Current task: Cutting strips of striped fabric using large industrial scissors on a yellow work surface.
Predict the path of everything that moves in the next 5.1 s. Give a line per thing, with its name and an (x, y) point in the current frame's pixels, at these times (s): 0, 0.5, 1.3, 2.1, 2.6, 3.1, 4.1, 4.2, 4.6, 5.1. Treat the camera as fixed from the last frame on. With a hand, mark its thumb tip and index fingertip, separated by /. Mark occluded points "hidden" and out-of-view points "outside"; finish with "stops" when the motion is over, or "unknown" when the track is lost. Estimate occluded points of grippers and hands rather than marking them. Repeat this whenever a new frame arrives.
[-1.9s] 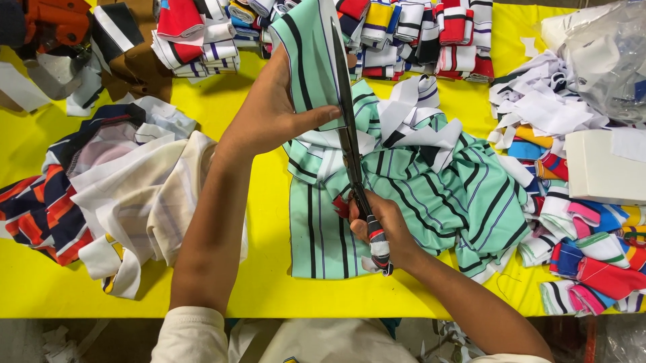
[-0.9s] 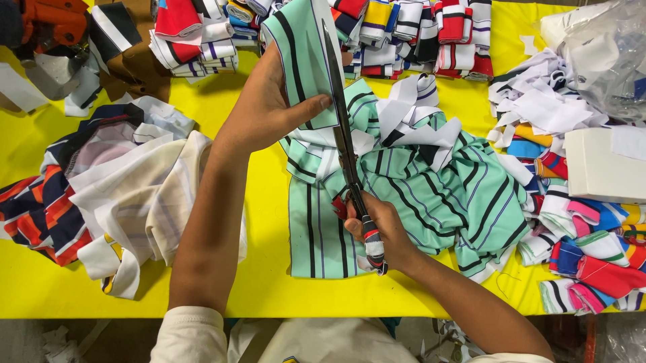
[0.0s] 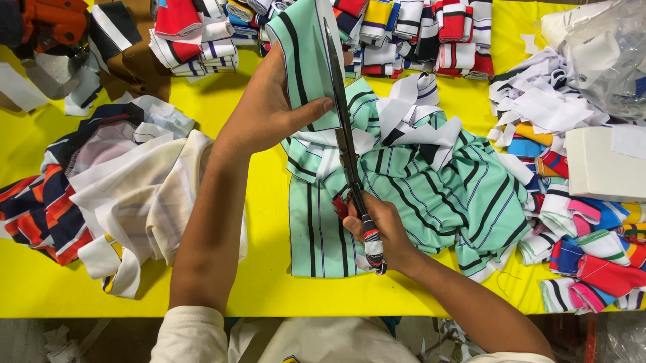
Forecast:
large black scissors with cloth-wrapped handles: (348, 155) (350, 157) (351, 156) (355, 158) (354, 158) (352, 158) (362, 174) (367, 193) (344, 211) (337, 210)
mint striped fabric strip with white edge: (308, 63) (311, 63) (313, 64) (320, 70) (319, 71) (316, 71) (285, 55) (254, 46) (283, 53) (340, 103)
left hand: (331, 102)/(316, 46) (334, 108)/(323, 44) (336, 110)/(325, 50) (339, 120)/(329, 59) (337, 118)/(329, 60) (335, 119)/(331, 56) (306, 105)/(294, 39) (283, 93)/(265, 24) (304, 104)/(289, 34) (337, 156)/(347, 86)
right hand: (344, 217)/(354, 224) (348, 221)/(352, 222) (345, 218)/(355, 226) (348, 218)/(358, 223) (346, 217)/(356, 224) (346, 217)/(355, 226) (364, 243)/(369, 241) (373, 257)/(391, 250) (373, 255)/(389, 225) (390, 127)/(385, 99)

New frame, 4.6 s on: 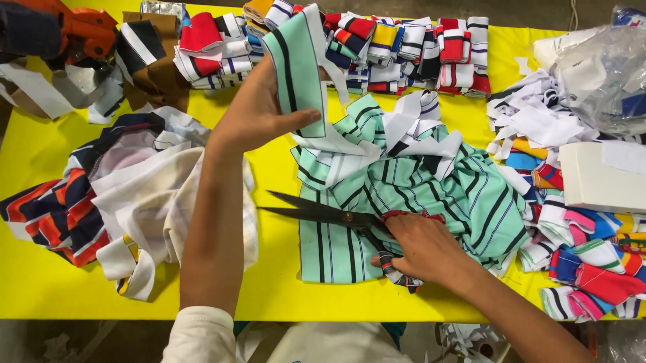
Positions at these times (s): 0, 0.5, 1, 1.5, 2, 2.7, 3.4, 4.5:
mint striped fabric strip with white edge: (299, 71) (348, 116) (357, 137) (336, 140) (359, 159) (328, 122) (343, 143) (371, 151)
left hand: (316, 116)/(304, 55) (344, 164)/(355, 101) (362, 113)/(350, 112) (308, 66)/(271, 28) (361, 119)/(342, 155) (358, 145)/(340, 116) (347, 118)/(347, 86) (362, 150)/(374, 141)
right hand: (376, 261)/(391, 232) (395, 138)/(389, 113) (367, 142)/(363, 146) (387, 200)/(376, 200) (380, 146)/(372, 147) (344, 162)/(344, 150) (371, 123)/(359, 136) (384, 119)/(374, 107)

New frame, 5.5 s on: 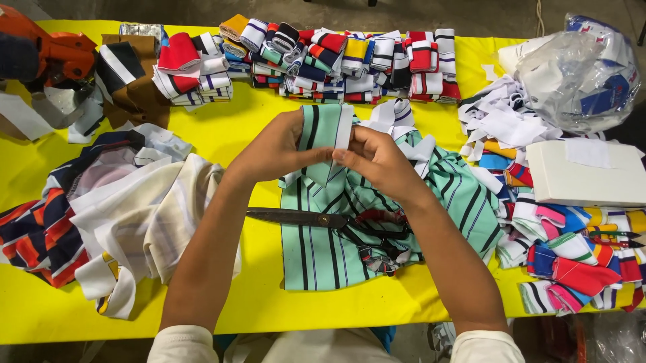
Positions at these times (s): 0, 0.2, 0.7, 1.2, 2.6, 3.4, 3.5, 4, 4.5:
large black scissors with cloth-wrapped handles: (325, 220) (325, 220) (325, 220) (325, 220) (329, 220) (352, 198) (341, 177) (348, 141) (331, 154)
mint striped fabric strip with white edge: (326, 139) (331, 146) (302, 136) (332, 155) (289, 146) (284, 138) (285, 137) (283, 120) (266, 75)
left hand: (334, 156)/(329, 124) (337, 171)/(337, 136) (306, 103)/(281, 54) (331, 126)/(330, 166) (271, 131)/(278, 125) (273, 121)/(275, 112) (271, 120)/(272, 113) (276, 79)/(280, 87) (270, 52)/(266, 41)
right hand: (332, 150)/(330, 151) (340, 140)/(333, 144) (325, 220)/(346, 218) (343, 145)/(336, 137) (379, 254)/(370, 224) (382, 217)/(370, 207) (369, 216)/(363, 202) (355, 174)/(339, 177) (343, 188)/(334, 185)

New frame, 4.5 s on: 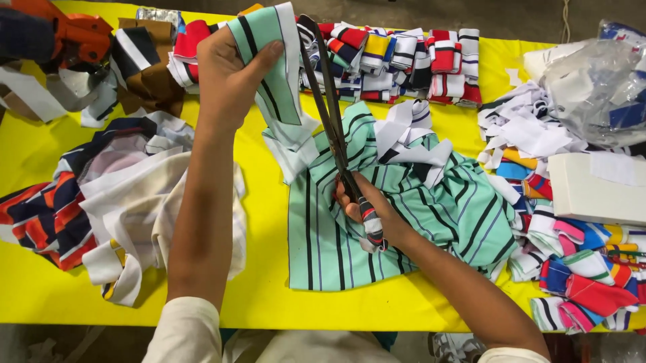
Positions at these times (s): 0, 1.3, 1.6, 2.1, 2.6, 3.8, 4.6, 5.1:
mint striped fabric strip with white edge: (277, 73) (296, 76) (293, 72) (293, 71) (298, 73) (287, 78) (285, 81) (283, 82)
left hand: (281, 48)/(278, 37) (317, 94)/(297, 46) (307, 74)/(298, 45) (309, 67)/(286, 39) (321, 93)/(298, 44) (311, 107)/(287, 53) stops
right hand: (350, 192)/(341, 188) (348, 214)/(336, 201) (344, 215)/(335, 204) (338, 215)/(330, 203) (343, 216)/(331, 202) (333, 213)/(335, 205) (330, 213)/(338, 209) (327, 214)/(339, 213)

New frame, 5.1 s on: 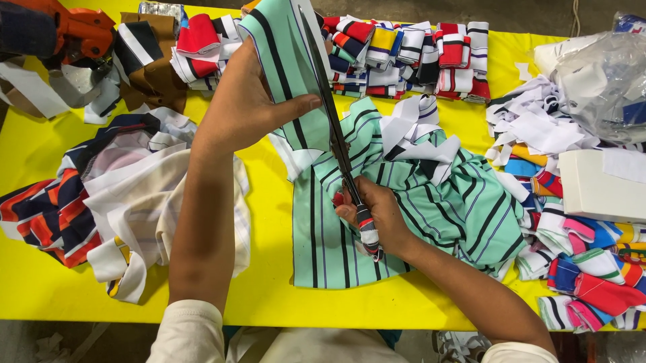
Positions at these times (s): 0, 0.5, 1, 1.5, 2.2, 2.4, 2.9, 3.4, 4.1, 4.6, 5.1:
large black scissors with cloth-wrapped handles: (340, 151) (343, 150) (344, 150) (344, 150) (346, 155) (346, 155) (346, 154) (347, 156) (345, 155) (344, 156) (358, 167)
left hand: (318, 100)/(299, 42) (323, 107)/(302, 52) (326, 112)/(298, 69) (322, 109)/(298, 60) (326, 112)/(305, 54) (326, 114)/(303, 64) (329, 113)/(306, 62) (327, 113)/(310, 55) (322, 114)/(312, 56) (318, 114)/(310, 55) (304, 109)/(292, 48)
right hand: (336, 206)/(348, 206) (338, 208)/(348, 207) (337, 206)/(349, 203) (337, 205)/(350, 206) (341, 210)/(349, 209) (340, 210)/(350, 208) (338, 207)/(350, 208) (339, 206)/(351, 210) (339, 206)/(353, 211) (340, 206)/(355, 213) (362, 227)/(370, 219)

